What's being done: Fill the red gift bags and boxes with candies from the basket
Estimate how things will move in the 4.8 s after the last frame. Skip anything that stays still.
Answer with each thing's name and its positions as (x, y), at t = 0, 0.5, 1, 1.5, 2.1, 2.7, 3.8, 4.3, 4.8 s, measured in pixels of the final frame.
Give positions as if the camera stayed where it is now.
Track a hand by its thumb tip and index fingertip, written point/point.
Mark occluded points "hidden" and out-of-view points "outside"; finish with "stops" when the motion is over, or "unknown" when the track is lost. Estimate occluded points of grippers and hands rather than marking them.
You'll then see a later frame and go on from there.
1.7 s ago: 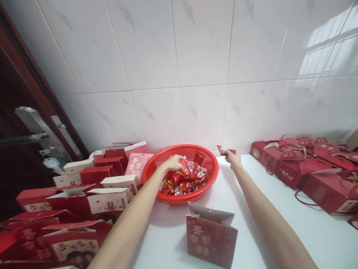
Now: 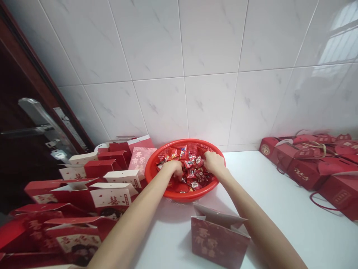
left hand: (182, 179)/(184, 172) (176, 155)/(178, 148) (185, 160)/(184, 161) (207, 180)/(208, 174) (204, 182)/(209, 175) (184, 162)/(191, 159) (200, 150)/(195, 157) (199, 144)/(193, 151) (200, 145)/(196, 152)
right hand: (207, 160)/(205, 160) (206, 160)/(204, 159) (206, 156)/(204, 157) (207, 148)/(205, 149) (207, 148)/(206, 147) (207, 149)/(207, 149) (206, 150)/(205, 148) (204, 146)/(202, 145) (197, 154)/(199, 150)

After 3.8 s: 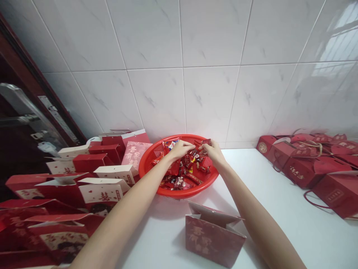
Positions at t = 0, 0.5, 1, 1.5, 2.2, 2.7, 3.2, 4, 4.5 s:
left hand: (197, 147)/(192, 153) (196, 140)/(190, 147) (198, 141)/(193, 149) (189, 175)/(190, 173) (196, 144)/(188, 147) (191, 148)/(192, 152) (192, 155)/(189, 157) (196, 143)/(194, 148) (194, 164)/(196, 163)
right hand: (203, 147)/(202, 144) (202, 143)/(199, 142) (194, 151)/(196, 146) (200, 144)/(202, 142) (200, 144)/(202, 144) (198, 147)/(202, 146) (198, 145)/(202, 146) (195, 142)/(199, 145) (201, 142)/(206, 145)

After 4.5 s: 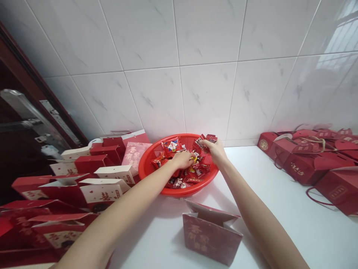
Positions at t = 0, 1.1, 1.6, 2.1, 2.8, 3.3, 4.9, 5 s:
yellow wrapped candy: (195, 158) (191, 145) (190, 141) (192, 142) (193, 142) (192, 142) (198, 139) (198, 138)
left hand: (193, 163)/(195, 162) (196, 145)/(192, 145) (194, 138)/(195, 136) (187, 163)/(183, 160) (178, 166)/(175, 163) (182, 176)/(183, 168) (176, 144)/(179, 142) unknown
right hand: (200, 141)/(204, 144) (200, 137)/(203, 139) (193, 143)/(194, 138) (195, 142)/(195, 140) (195, 142)/(195, 139) (195, 142)/(195, 141) (199, 138)/(200, 138) (198, 139)/(200, 138)

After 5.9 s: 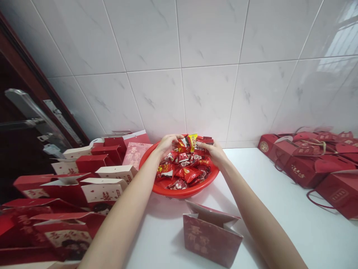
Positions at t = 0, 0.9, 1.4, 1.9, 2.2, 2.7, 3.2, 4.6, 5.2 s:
left hand: (179, 143)/(182, 139) (174, 156)/(175, 157) (183, 168)/(188, 162) (173, 152)/(174, 148) (177, 145)/(176, 146) (182, 151)/(182, 150) (170, 157)/(171, 156) (183, 142)/(181, 142) (183, 139)/(180, 141)

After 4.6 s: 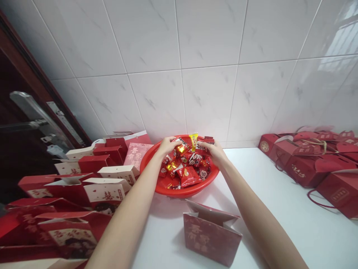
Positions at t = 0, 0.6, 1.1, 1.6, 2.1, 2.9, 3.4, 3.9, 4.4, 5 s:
dark red floral gift bag: (211, 235) (211, 235) (211, 235) (211, 235) (210, 233) (211, 240) (212, 241) (213, 244) (216, 241) (224, 239)
bunch of red wrapped candies: (205, 141) (205, 141) (205, 142) (206, 142) (243, 128) (227, 213) (217, 212) (219, 252) (219, 252) hidden
yellow wrapped candy: (194, 140) (193, 141) (193, 140) (192, 142) (217, 120) (205, 236) (198, 236) (197, 243) hidden hidden
gold wrapped candy: (181, 148) (181, 147) (181, 148) (180, 158) hidden hidden hidden hidden hidden hidden
left hand: (184, 142)/(182, 142) (183, 140)/(180, 141) (183, 141)/(181, 143) (184, 137)/(182, 138) (196, 214)/(195, 217) (205, 260)/(211, 211) (209, 263)/(216, 212) outside/(218, 216) (216, 251)/(218, 223) (221, 247)/(221, 228)
right hand: (197, 142)/(198, 140) (197, 143)/(197, 140) (196, 143)/(197, 141) (196, 142)/(196, 140) (228, 127)/(222, 124) (224, 222)/(220, 232) (207, 225)/(213, 222) (212, 235)/(214, 230) (243, 232)/(247, 224) (233, 209)/(231, 195)

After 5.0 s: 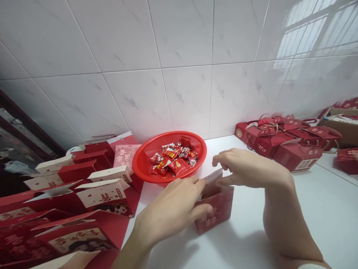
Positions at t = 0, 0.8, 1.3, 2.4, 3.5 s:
dark red floral gift bag: (214, 203) (214, 209) (214, 210) (212, 211) (219, 202)
left hand: (212, 204)/(211, 194) (181, 145)/(176, 140) unknown
right hand: (218, 180)/(216, 171) (253, 210)/(214, 174) (234, 232)/(208, 187) (229, 192)/(222, 182) (231, 182)/(228, 178)

